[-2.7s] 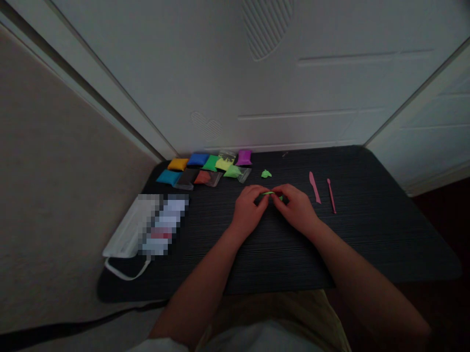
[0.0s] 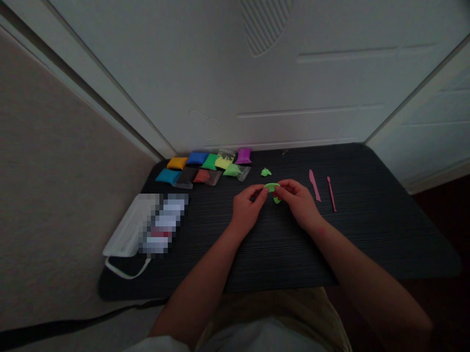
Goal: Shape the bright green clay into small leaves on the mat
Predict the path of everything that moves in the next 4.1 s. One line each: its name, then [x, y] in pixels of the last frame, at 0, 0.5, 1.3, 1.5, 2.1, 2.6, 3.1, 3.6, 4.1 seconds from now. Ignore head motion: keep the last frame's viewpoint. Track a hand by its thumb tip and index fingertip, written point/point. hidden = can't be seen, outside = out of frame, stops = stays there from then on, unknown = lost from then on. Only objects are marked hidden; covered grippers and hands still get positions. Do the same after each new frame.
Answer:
right hand: [277, 188]/[276, 186] [271, 196]/[271, 190] [274, 191]/[272, 191] [275, 191]/[273, 191] [276, 190]/[272, 188] [275, 190]/[273, 192] [277, 188]/[275, 188] [274, 192]/[272, 188] [275, 192]/[273, 189]

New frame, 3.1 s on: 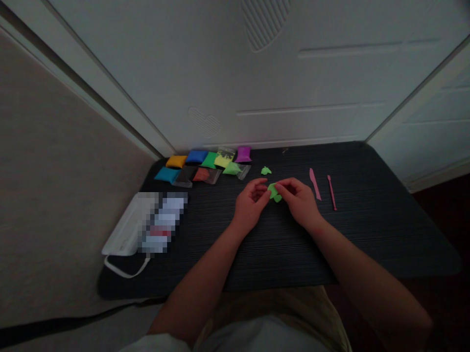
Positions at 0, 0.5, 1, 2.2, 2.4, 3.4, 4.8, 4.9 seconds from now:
bright green clay piece shaped into a leaf: [272, 188] [272, 187] [272, 187] [273, 187] [272, 187] [287, 177] [274, 193] [274, 193]
small bright green clay leaf: [278, 198] [278, 198] [278, 198] [278, 198] [278, 198] [278, 196] [262, 192] [262, 193]
left hand: [271, 193]/[268, 182] [269, 191]/[271, 189] [268, 190]/[268, 188] [267, 189]/[267, 188] [268, 190]/[267, 188] [279, 198]/[279, 194] [261, 191]/[261, 190] [262, 192]/[262, 190]
right hand: [277, 187]/[276, 187] [274, 190]/[272, 187] [275, 190]/[273, 188] [275, 190]/[275, 187] [275, 189]/[275, 187] [291, 176]/[290, 173] [279, 192]/[276, 189] [279, 192]/[276, 189]

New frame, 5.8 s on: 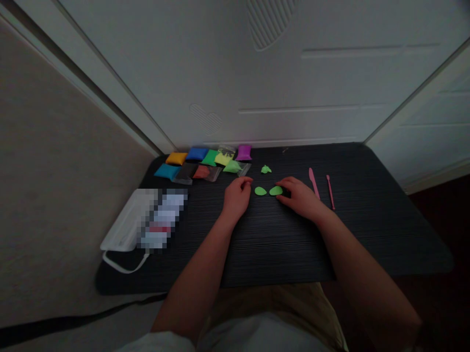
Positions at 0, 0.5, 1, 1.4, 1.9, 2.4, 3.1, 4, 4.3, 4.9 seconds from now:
bright green clay piece shaped into a leaf: [276, 191] [275, 190] [275, 191] [272, 189] [272, 189] [273, 191] [273, 191] [287, 176] stops
left hand: [249, 183]/[254, 180] [252, 183]/[255, 181] [259, 190]/[260, 189] [268, 189]/[268, 183] [272, 194]/[271, 185] [272, 195]/[275, 189] [269, 195]/[273, 190] [266, 175]/[268, 174] unknown
right hand: [279, 196]/[274, 185] [280, 196]/[275, 187] [280, 196]/[275, 187] [277, 195]/[272, 184] [275, 195]/[272, 185] [275, 195]/[273, 188] [272, 195]/[271, 190] [291, 175]/[291, 174] stops

